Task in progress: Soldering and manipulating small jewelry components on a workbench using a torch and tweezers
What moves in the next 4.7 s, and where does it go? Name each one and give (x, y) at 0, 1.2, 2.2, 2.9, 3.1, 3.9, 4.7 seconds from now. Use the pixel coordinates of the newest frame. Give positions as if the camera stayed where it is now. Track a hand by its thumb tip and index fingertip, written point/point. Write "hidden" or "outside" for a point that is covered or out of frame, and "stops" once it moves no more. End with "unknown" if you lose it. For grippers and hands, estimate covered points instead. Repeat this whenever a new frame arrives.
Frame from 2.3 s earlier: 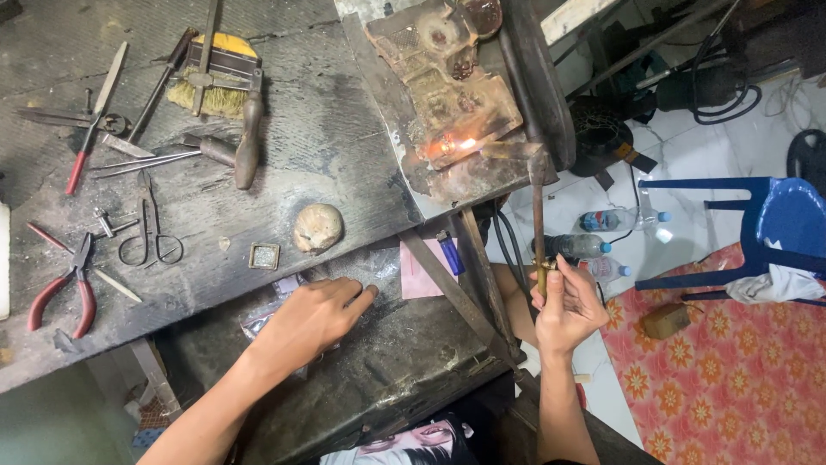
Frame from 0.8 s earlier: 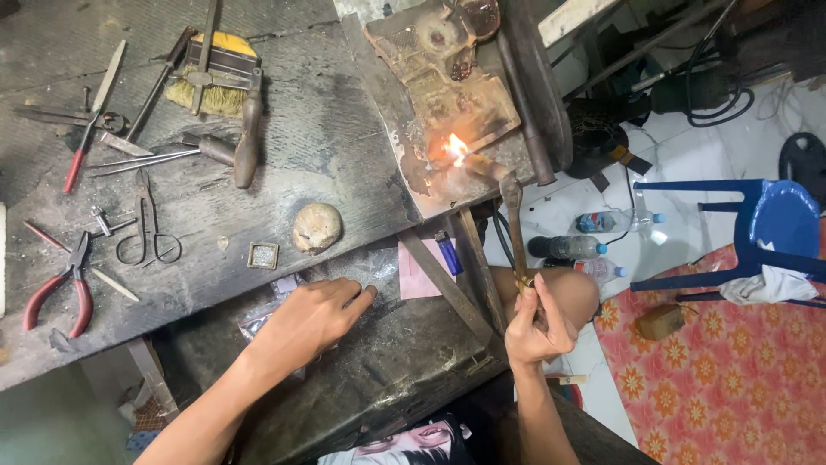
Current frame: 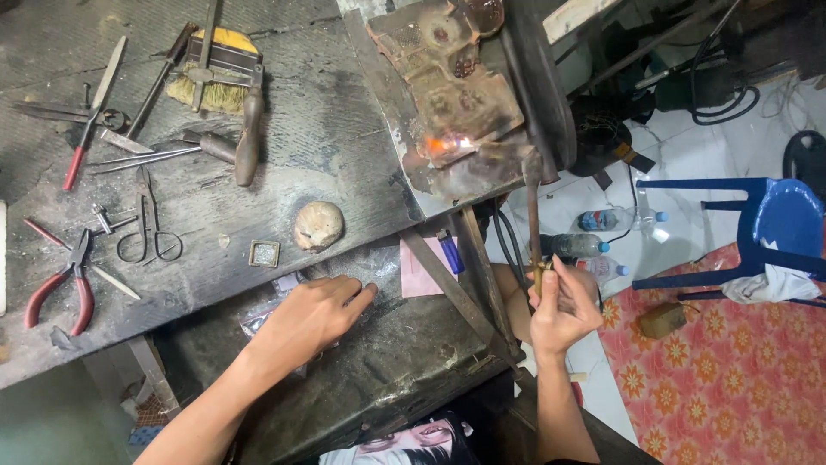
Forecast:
left hand: (352, 302)/(361, 302) (353, 304)/(362, 301) (350, 304)/(364, 296) (350, 304)/(365, 298) (352, 303)/(365, 298) (343, 296)/(369, 286) (311, 244)/(312, 237)

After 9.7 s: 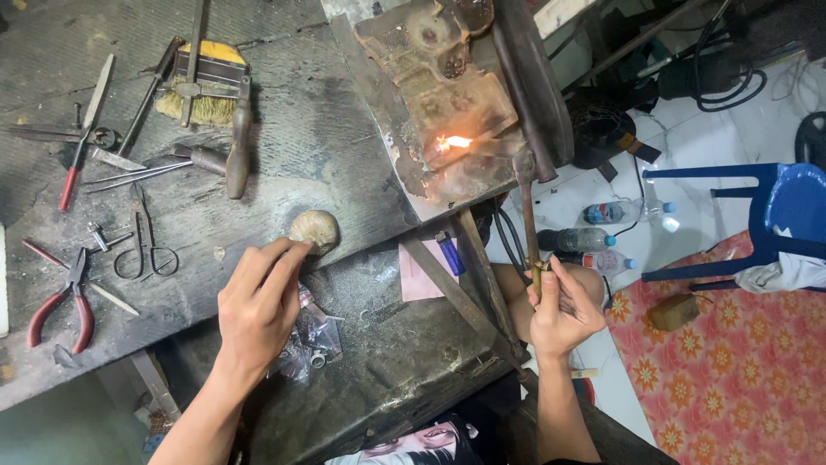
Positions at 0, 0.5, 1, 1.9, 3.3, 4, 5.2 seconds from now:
brass gas torch: (529, 225) (527, 225) (527, 225) (528, 224) (534, 9) outside (533, 18)
left hand: (290, 253)/(310, 245) (290, 253)/(309, 245) (290, 252)/(309, 246) (292, 251)/(309, 245) (297, 261)/(304, 246) (348, 304)/(365, 301) (380, 334)/(380, 328)
right hand: (547, 271)/(552, 258) (548, 271)/(552, 258) (545, 270)/(550, 258) (549, 270)/(553, 256) (541, 35)/outside outside (155, 187)/(150, 184)

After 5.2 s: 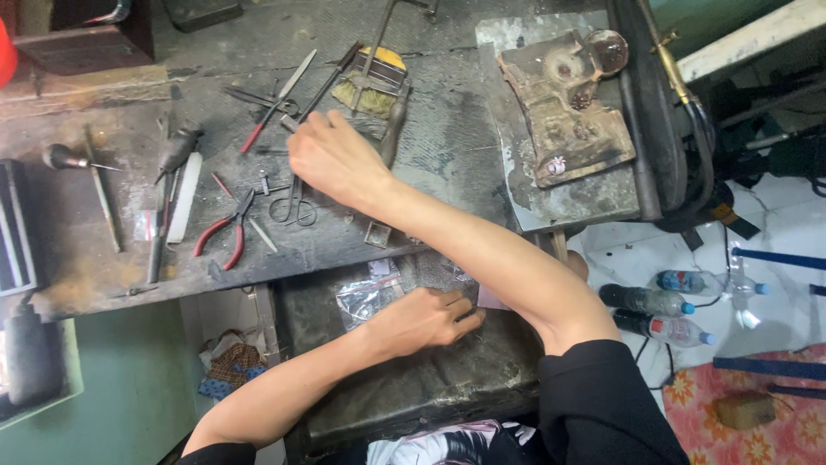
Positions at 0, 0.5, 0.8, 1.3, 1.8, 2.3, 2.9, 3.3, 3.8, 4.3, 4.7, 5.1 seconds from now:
steel tweezers: hidden hidden (568, 197) (576, 203) (566, 204) (586, 194) (595, 165) (591, 171) (579, 198) (562, 197) (575, 194) (578, 196)
left hand: (465, 324)/(466, 319) (465, 324)/(467, 319) (446, 319)/(480, 315) (436, 310)/(476, 307) (439, 314)/(475, 307) (439, 310)/(474, 306) (436, 309)/(473, 304) (434, 308)/(472, 304) (435, 312)/(473, 305) (432, 311)/(472, 306) (439, 313)/(470, 306) (431, 310)/(470, 305)
right hand: (308, 156)/(306, 153) (401, 183)/(392, 169) (571, 210)/(577, 201) (571, 214)/(578, 204) (559, 213)/(567, 210) (586, 197)/(586, 201) (603, 161)/(600, 164) (596, 174)/(598, 170) (579, 206)/(584, 202) (560, 204)/(567, 202) (573, 200)/(575, 198) (572, 200)/(570, 203)

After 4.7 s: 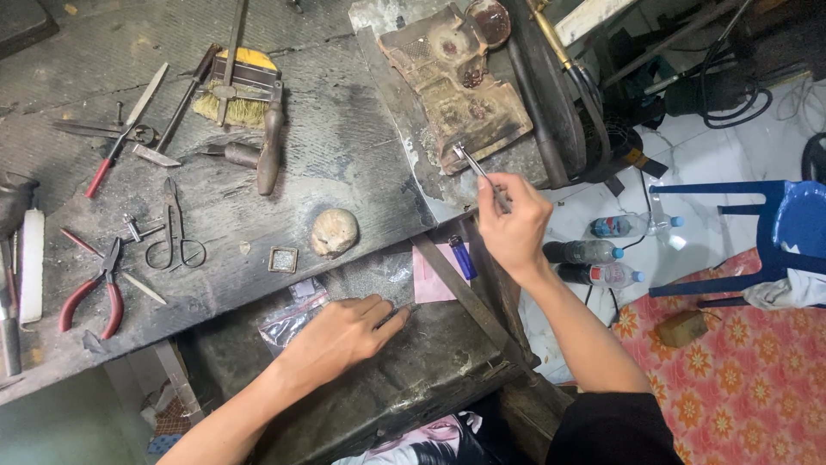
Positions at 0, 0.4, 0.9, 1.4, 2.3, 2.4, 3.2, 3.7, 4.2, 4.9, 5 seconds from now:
steel tweezers: (481, 176) (483, 178) (481, 181) (486, 183) (486, 182) (486, 182) (347, 273) (295, 276) (291, 277) (306, 260) (307, 261)
left hand: (372, 324)/(402, 310) (363, 322)/(401, 308) (363, 322)/(400, 309) (362, 321)/(400, 309) (368, 322)/(398, 309) (368, 323)/(398, 310) (387, 340)/(389, 340) (401, 352)/(404, 359) (398, 347)/(404, 355) stops
right hand: (482, 182)/(483, 179) (480, 183)/(479, 185) (477, 184)/(481, 186) (484, 189)/(491, 189) (482, 181)/(487, 183) (482, 182)/(488, 183) (357, 275)/(352, 272) (305, 286)/(307, 281) (299, 281)/(300, 280) (309, 265)/(312, 266) (308, 265)/(313, 266)

